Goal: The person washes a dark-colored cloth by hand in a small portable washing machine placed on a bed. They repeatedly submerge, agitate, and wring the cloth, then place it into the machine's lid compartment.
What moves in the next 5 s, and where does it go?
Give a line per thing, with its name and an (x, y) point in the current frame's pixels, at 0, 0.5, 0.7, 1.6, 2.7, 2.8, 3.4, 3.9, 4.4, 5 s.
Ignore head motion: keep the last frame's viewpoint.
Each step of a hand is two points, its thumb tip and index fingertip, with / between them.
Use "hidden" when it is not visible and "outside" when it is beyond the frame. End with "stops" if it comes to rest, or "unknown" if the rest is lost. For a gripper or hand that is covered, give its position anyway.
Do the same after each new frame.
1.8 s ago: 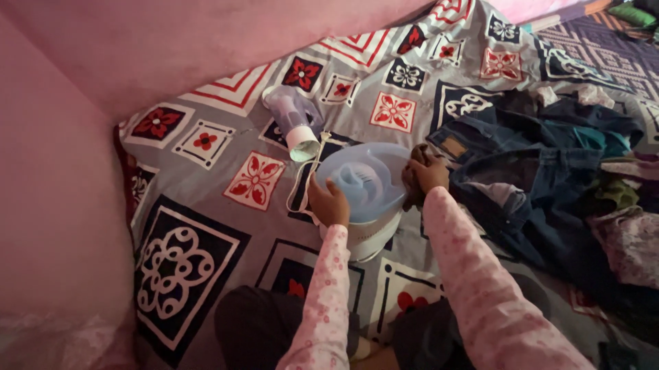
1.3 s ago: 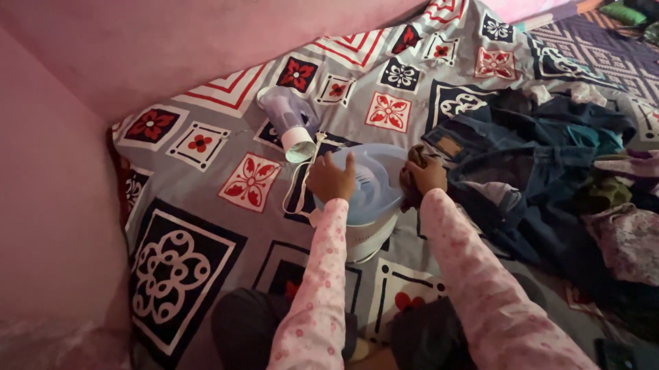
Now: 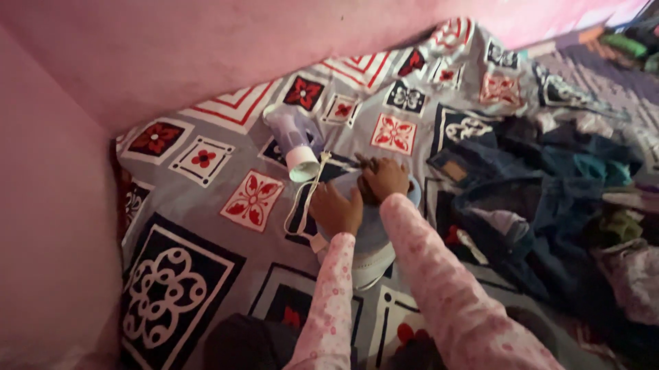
dark brown cloth: (370, 182) (378, 197) (375, 193) (364, 175) (377, 187) (377, 182) (369, 181) (382, 200) (377, 200) (368, 176)
right hand: (367, 169)/(373, 164) (372, 198)/(386, 177) (372, 196)/(386, 173) (365, 160)/(364, 151) (372, 176)/(381, 162) (372, 168)/(381, 158) (371, 162)/(375, 163) (374, 194)/(384, 175) (366, 190)/(374, 173) (357, 166)/(370, 166)

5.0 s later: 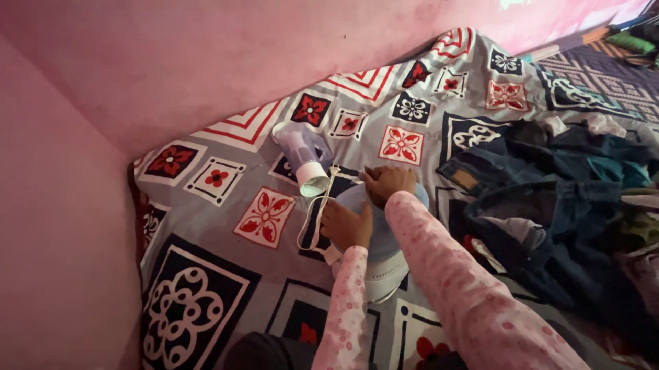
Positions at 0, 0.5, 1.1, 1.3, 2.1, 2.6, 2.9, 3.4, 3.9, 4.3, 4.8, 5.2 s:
dark brown cloth: (375, 186) (384, 191) (393, 193) (392, 193) (383, 185) (385, 190) (390, 199) (384, 211) (365, 193) (356, 181) (381, 172) (389, 179)
right hand: (363, 176)/(376, 176) (379, 182)/(383, 170) (384, 192)/(411, 170) (381, 192)/(407, 175) (380, 170)/(390, 176) (382, 179)/(390, 175) (386, 195)/(399, 174) (385, 218)/(387, 189) (360, 190)/(359, 170) (353, 175)/(362, 177) (382, 167)/(391, 167) (393, 185)/(395, 170)

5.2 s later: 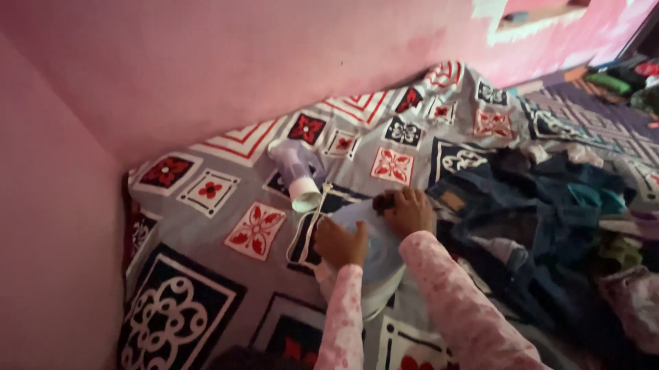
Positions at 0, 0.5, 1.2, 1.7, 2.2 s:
dark brown cloth: (386, 203) (397, 219) (349, 187) (362, 207) (376, 220)
left hand: (359, 222)/(325, 218) (360, 223)/(324, 217) (342, 202)/(304, 199) (354, 235)/(319, 232) (358, 234)/(322, 233)
right hand: (391, 209)/(393, 194) (391, 228)/(397, 225) (352, 189)/(346, 180) (354, 203)/(363, 201) (372, 226)/(367, 215)

